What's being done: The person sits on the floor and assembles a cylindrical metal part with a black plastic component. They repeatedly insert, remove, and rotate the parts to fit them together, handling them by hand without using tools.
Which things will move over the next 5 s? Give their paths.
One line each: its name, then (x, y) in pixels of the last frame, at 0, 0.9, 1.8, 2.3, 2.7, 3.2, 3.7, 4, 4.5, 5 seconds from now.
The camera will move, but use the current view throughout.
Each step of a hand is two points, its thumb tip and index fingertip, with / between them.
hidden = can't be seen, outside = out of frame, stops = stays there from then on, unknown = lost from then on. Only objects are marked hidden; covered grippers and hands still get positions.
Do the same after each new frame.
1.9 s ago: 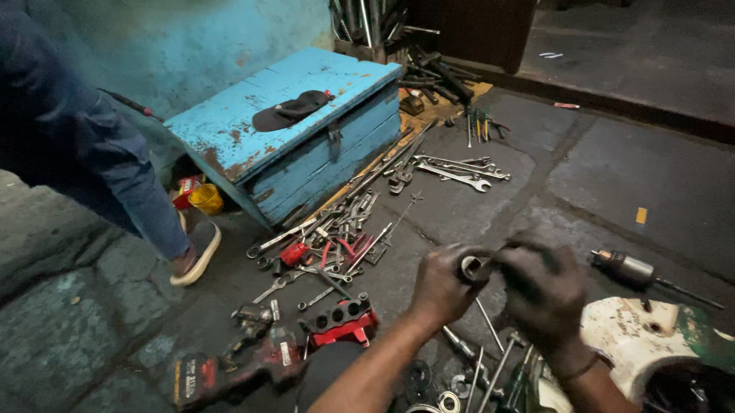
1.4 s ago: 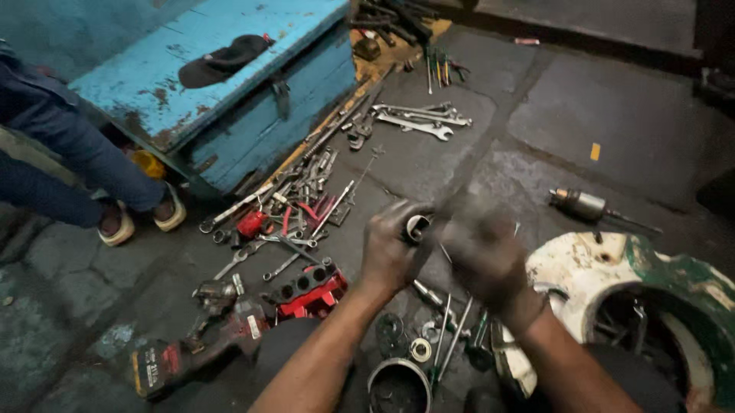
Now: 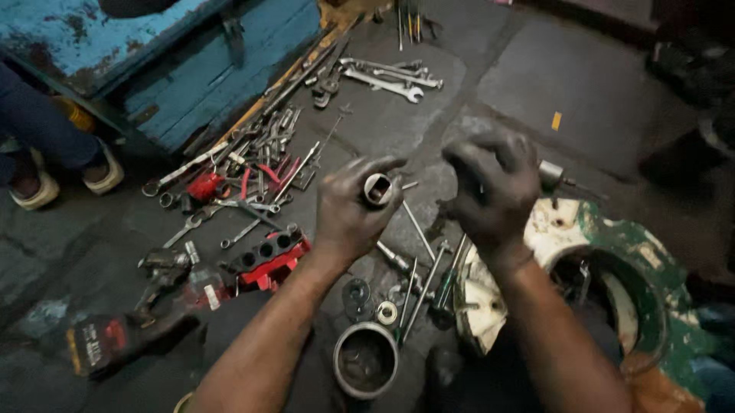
silver metal cylindrical tube: (378, 190) (386, 192) (364, 168) (404, 195) (391, 187) (386, 180) (386, 169) (394, 171) (388, 166) (396, 165)
flat black strip with a hole: (469, 178) (422, 164) (467, 152) (457, 166) (446, 173) (457, 168) (446, 186) (465, 182) stops
left hand: (401, 182)/(402, 161) (405, 188)/(407, 161) (395, 164)/(371, 159) (410, 150)/(408, 148) (393, 144)/(388, 144) (360, 132)/(396, 134) (338, 125)/(367, 129) (344, 141)/(345, 142) (337, 153)/(343, 148) (347, 156)/(356, 158)
right hand: (445, 168)/(444, 159) (438, 163)/(429, 154) (470, 146)/(465, 147) (443, 166)/(443, 178) (432, 174)/(430, 181) (438, 165)/(430, 171) (422, 192)/(420, 191) (438, 182)/(435, 182) (432, 172)/(412, 199) (428, 194)/(435, 173)

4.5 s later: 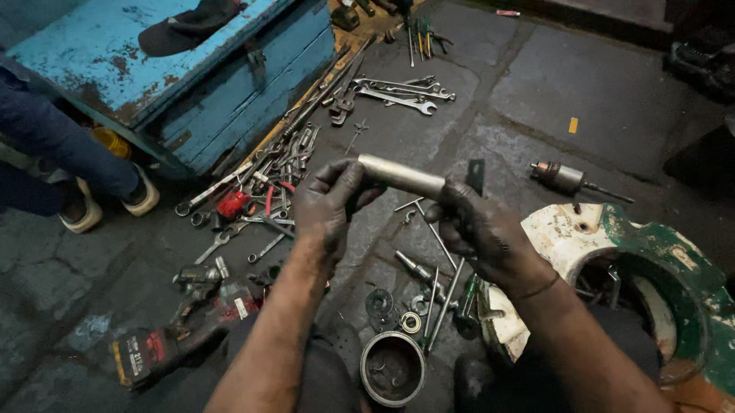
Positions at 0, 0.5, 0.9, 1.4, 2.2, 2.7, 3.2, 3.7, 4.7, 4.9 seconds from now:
silver metal cylindrical tube: (403, 177) (411, 176) (422, 176) (422, 179) (418, 178) (412, 180) (401, 237) (412, 210) (406, 207) (442, 164)
flat black strip with a hole: (474, 186) (475, 188) (487, 182) (488, 183) (491, 184) (485, 189) (435, 249) (438, 239) (442, 222) (480, 192)
left hand: (355, 166)/(360, 162) (364, 169)/(373, 170) (365, 170)/(372, 167) (367, 174)/(372, 170) (370, 170)/(377, 167) (367, 169)/(371, 170) (379, 180)/(378, 208) (376, 177)/(415, 193) (380, 154)/(400, 155) (396, 165)/(397, 146)
right hand: (446, 180)/(428, 207) (443, 201)/(448, 181) (454, 177)/(445, 197) (457, 197)/(445, 188) (468, 182)/(442, 187) (458, 186)/(442, 205) (402, 249)/(398, 216) (453, 208)/(434, 196) (418, 231)/(424, 204) (450, 191)/(458, 177)

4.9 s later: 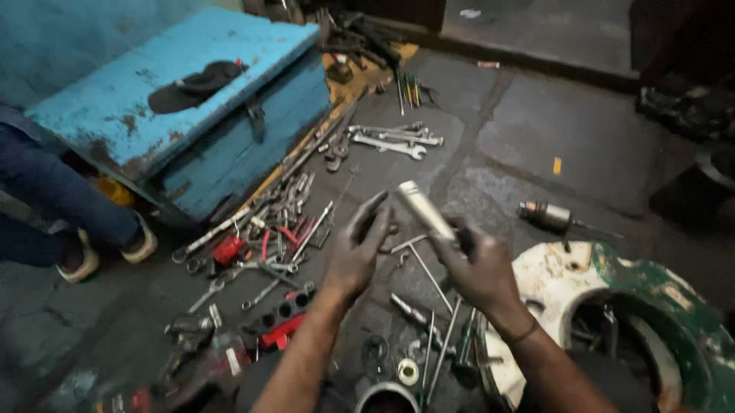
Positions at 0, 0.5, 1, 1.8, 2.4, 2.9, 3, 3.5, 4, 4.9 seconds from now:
silver metal cylindrical tube: (427, 213) (370, 360) (359, 383) (415, 241) (383, 239) (377, 258) (384, 265) (395, 272) (404, 257) (393, 251)
flat black strip with a hole: (464, 240) hidden hidden (455, 247) (468, 229) (455, 233) (455, 234) (491, 193) hidden hidden
left hand: (383, 216)/(384, 198) (321, 210)/(318, 210) (326, 203)/(325, 204) (380, 233)/(382, 216) (364, 209)/(380, 209) (357, 222)/(390, 227) (364, 225)/(399, 230) (379, 226)/(402, 239) (396, 218)/(400, 217) (383, 214)/(392, 214)
right hand: (435, 240)/(443, 225) (391, 376)/(379, 321) (377, 387)/(369, 366) (421, 273)/(417, 244) (446, 225)/(435, 235) (437, 237)/(427, 246) (437, 233)/(429, 243) (474, 190)/(464, 207) (424, 225)/(423, 218) (409, 233)/(413, 216)

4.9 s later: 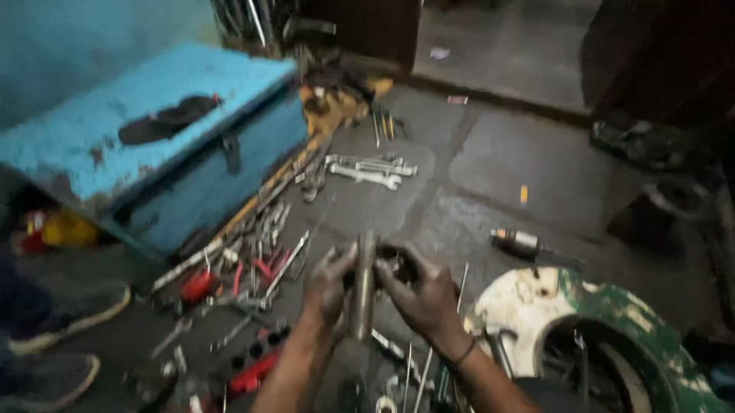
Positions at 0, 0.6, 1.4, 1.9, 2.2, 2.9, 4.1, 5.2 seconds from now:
silver metal cylindrical tube: (364, 285) (389, 288) (390, 277) (399, 282) (410, 279) (408, 277) (432, 320) (398, 287)
left hand: (353, 247)/(363, 247) (378, 262)/(373, 257) (378, 273)/(362, 256) (366, 264)/(355, 254) (396, 265)/(385, 253) (392, 253)/(388, 271) (397, 320)/(394, 298) (388, 258)/(398, 248)
right hand: (378, 267)/(382, 249) (389, 275)/(397, 254) (387, 284)/(402, 261) (396, 282)/(410, 260) (408, 272)/(422, 252) (409, 268)/(420, 247) (417, 315)/(411, 283) (400, 261)/(397, 251)

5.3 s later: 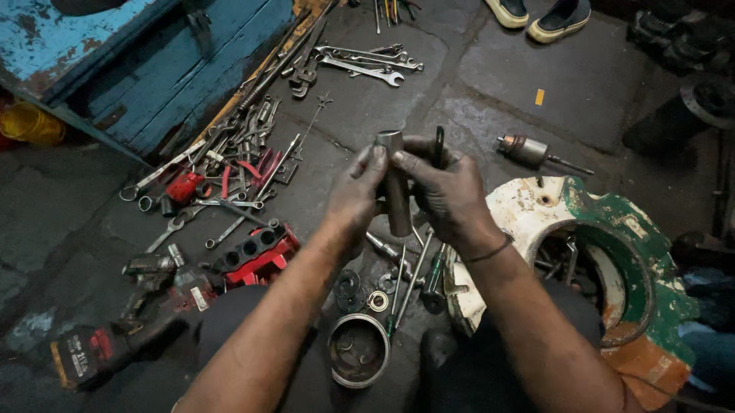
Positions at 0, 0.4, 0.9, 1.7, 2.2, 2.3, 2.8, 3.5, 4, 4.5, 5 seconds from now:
silver metal cylindrical tube: (395, 184) (360, 180) (343, 193) (330, 182) (343, 181) (336, 181) (312, 188) (370, 202) (427, 217) (398, 282) (335, 296)
flat black strip with a hole: (439, 149) (455, 169) (468, 155) (536, 148) hidden hidden hidden (468, 327) stops
left hand: (378, 152)/(390, 148) (339, 139)/(379, 143) (341, 138)/(366, 162) (296, 130)/(327, 151) (314, 137)/(347, 154) (308, 136)/(343, 153) (284, 143)/(319, 159) (385, 205)/(367, 176) (311, 189)/(309, 188) (221, 264)/(219, 262) (287, 301)/(291, 281)
right hand: (403, 157)/(401, 146) (476, 128)/(449, 137) (471, 130)/(450, 122) (569, 84)/(560, 77) (470, 277)/(477, 273) (470, 286)/(476, 279) (483, 276)/(497, 269) (371, 189)/(364, 168) (486, 178)/(468, 196) (391, 244)/(381, 248) (342, 305)/(344, 295)

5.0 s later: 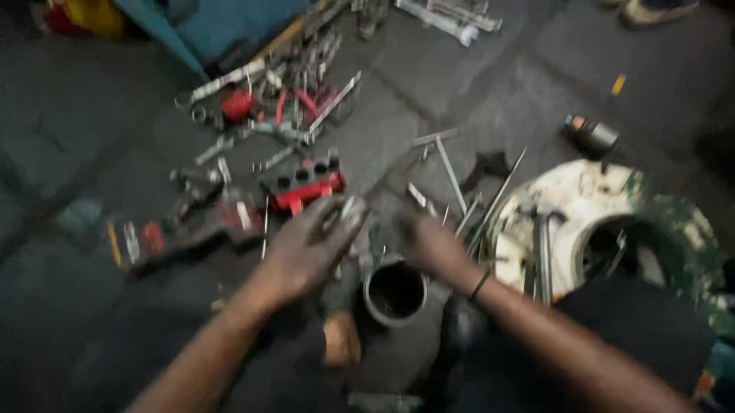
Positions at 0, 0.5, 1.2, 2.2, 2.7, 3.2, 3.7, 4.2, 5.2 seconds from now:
silver metal cylindrical tube: (385, 239) (337, 225) (335, 219) (488, 117) (483, 138) (452, 149) (451, 140) (431, 260) (419, 289)
small metal collar fitting: hidden hidden hidden hidden (531, 151) (535, 136) (472, 170) (473, 273) (461, 273)
left hand: (354, 226)/(355, 211) (342, 183)/(339, 178) (343, 159)/(336, 162) (496, 133)/(482, 109) (480, 159)/(475, 130) (468, 108)/(467, 97) (456, 110)/(422, 83) (405, 227)/(412, 235) (397, 265)/(407, 272)
right hand: (391, 248)/(393, 240) (384, 282)/(392, 274) (378, 297)/(394, 286) (528, 120)/(512, 109) (496, 164)/(499, 136) (501, 139)/(508, 113) (437, 174)/(455, 144) (457, 276)/(452, 268) (439, 273)/(433, 266)

